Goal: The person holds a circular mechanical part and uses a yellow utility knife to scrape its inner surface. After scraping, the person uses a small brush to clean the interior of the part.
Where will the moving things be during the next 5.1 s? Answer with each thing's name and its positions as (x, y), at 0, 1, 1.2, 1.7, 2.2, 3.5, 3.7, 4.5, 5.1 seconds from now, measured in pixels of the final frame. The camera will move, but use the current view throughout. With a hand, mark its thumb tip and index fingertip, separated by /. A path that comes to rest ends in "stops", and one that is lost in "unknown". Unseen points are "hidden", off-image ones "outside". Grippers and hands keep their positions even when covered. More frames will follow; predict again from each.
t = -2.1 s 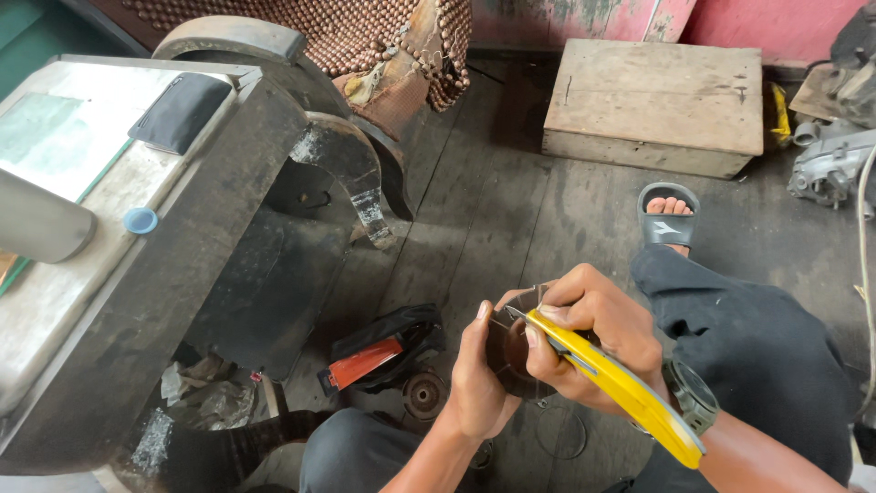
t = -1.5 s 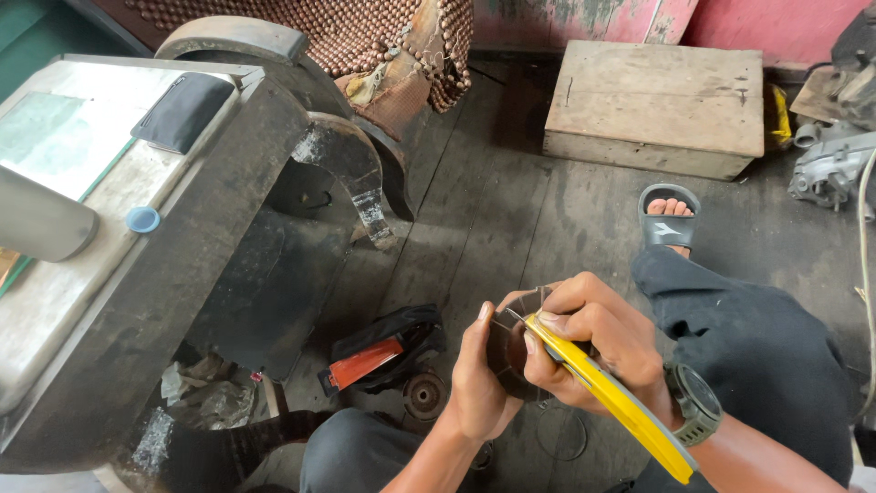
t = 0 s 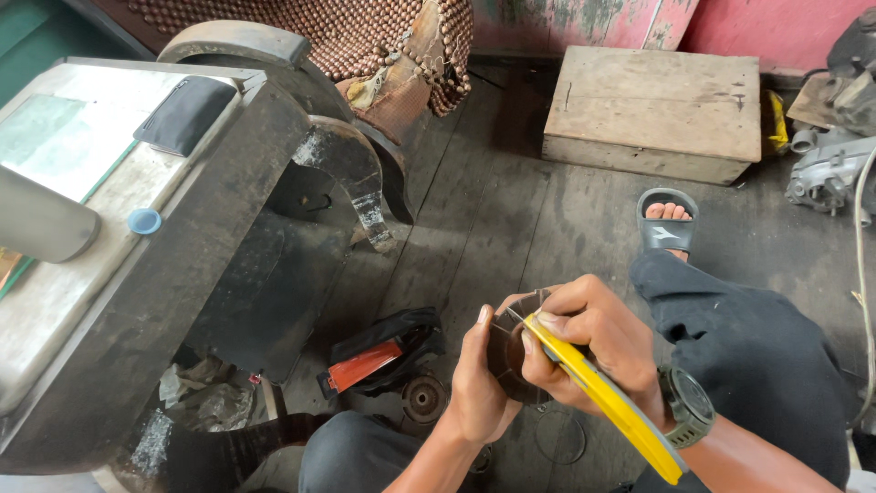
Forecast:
grooved metal clutch ring: (523, 346) (520, 346) (520, 347) (520, 347) (521, 347) (520, 346) (520, 345) (523, 344) (540, 352)
yellow utility knife: (604, 393) (610, 406) (611, 407) (610, 405) (613, 406) (619, 400) (619, 399) (609, 386) (666, 345)
right hand: (528, 335)/(550, 336) (531, 343)/(556, 345) (532, 344)/(557, 345) (531, 344)/(554, 343) (534, 346)/(558, 344) (533, 341)/(558, 343) (531, 336)/(562, 345) (531, 325)/(550, 327) (588, 314)/(602, 296)

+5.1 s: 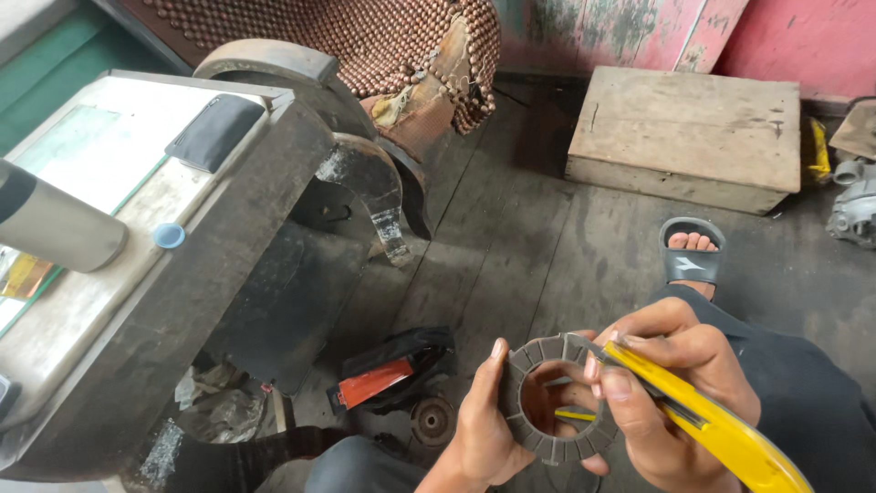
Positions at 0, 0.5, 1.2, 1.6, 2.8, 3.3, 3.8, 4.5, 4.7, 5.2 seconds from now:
grooved metal clutch ring: (558, 397) (561, 390) (572, 446) (569, 461) (566, 462) (565, 459) (560, 437) (568, 410) (575, 400) (568, 399)
yellow utility knife: (701, 415) (692, 418) (723, 462) outside outside outside (712, 412) (711, 402) (727, 389) (704, 387)
left hand: (501, 339)/(598, 342) (485, 331)/(563, 367) (558, 428)/(566, 424) (561, 435)/(564, 461) (558, 439)/(556, 467) (557, 436)/(547, 466) (559, 416)/(585, 415) (565, 394)/(592, 362) (555, 380)/(582, 340) (544, 369)/(580, 333)
right hand: (614, 371)/(630, 352) (602, 364)/(622, 350) (604, 404)/(623, 402) (584, 451)/(608, 454) (578, 453)/(616, 462) (569, 438)/(600, 448) (601, 370)/(615, 367) (609, 349)/(628, 340) (628, 333)/(645, 324) (608, 338)/(622, 330)

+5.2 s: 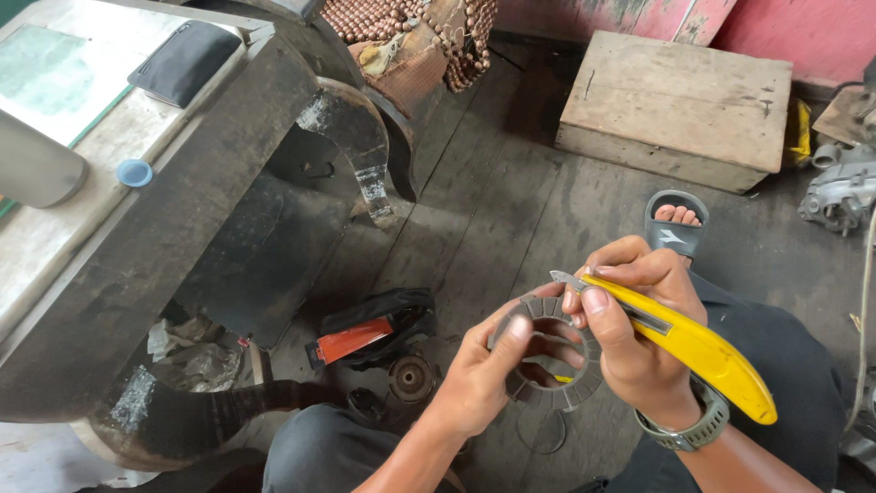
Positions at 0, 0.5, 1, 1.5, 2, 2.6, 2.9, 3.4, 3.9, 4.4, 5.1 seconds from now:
grooved metal clutch ring: (545, 351) (547, 352) (520, 341) (508, 342) (506, 342) (506, 345) stops
yellow utility knife: (679, 338) (687, 333) (632, 376) (588, 393) (573, 403) (563, 404) (559, 398) (563, 407) (569, 412) stops
left hand: (524, 321)/(561, 290) (468, 296)/(569, 290) (478, 301)/(549, 280) (467, 305)/(544, 280) (468, 307)/(541, 278) (474, 313)/(541, 322) (476, 312)/(548, 285) (476, 313)/(549, 287) stops
right hand: (590, 290)/(605, 283) (614, 278)/(630, 274) (550, 322)/(569, 319) (515, 334)/(534, 333) (506, 344)/(523, 341) (504, 337)/(521, 345) (503, 336)/(523, 340) (505, 343)/(526, 354) (509, 349)/(531, 355) (510, 350)/(533, 356) (511, 341)/(538, 353)

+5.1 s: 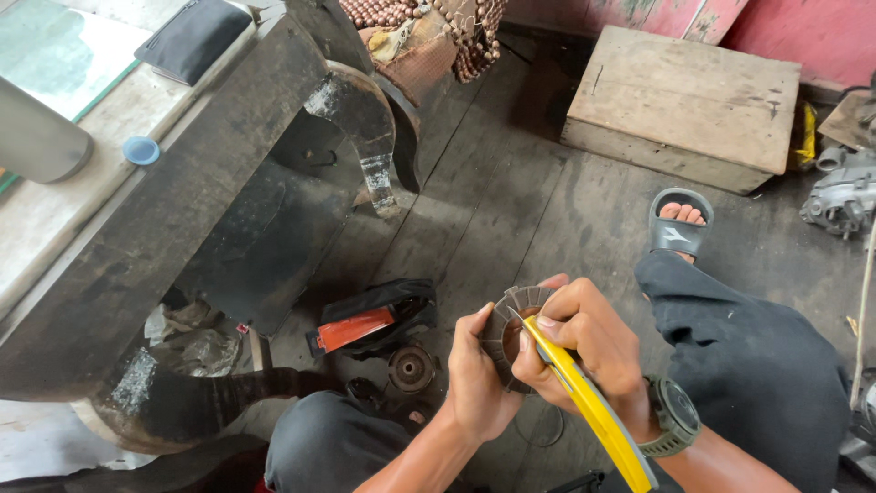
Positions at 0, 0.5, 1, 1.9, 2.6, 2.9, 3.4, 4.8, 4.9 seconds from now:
yellow utility knife: (586, 398) (585, 397) (594, 406) (612, 401) (606, 404) stops
left hand: (491, 303)/(564, 284) (493, 303)/(568, 283) (490, 302)/(566, 283) (492, 305)/(560, 305) (490, 306)/(556, 317) (488, 304)/(562, 314) (488, 308)/(549, 321) (491, 305)/(567, 292) (493, 306)/(565, 297)

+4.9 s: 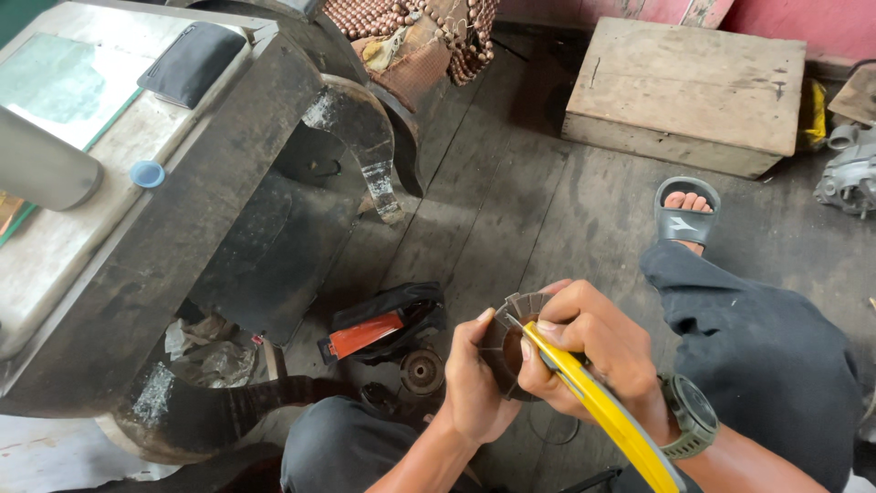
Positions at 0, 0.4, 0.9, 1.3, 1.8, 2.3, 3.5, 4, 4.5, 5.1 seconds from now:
yellow utility knife: (601, 404) (598, 400) (599, 397) (627, 368) (587, 378) (594, 384) (602, 393) stops
right hand: (526, 340)/(552, 345) (526, 334)/(550, 343) (526, 333)/(554, 340) (560, 331)/(583, 326) (525, 338)/(551, 340) (524, 331)/(552, 342) (526, 333)/(550, 339) (524, 339)/(549, 338) (522, 331)/(546, 339) (525, 335)/(553, 343)

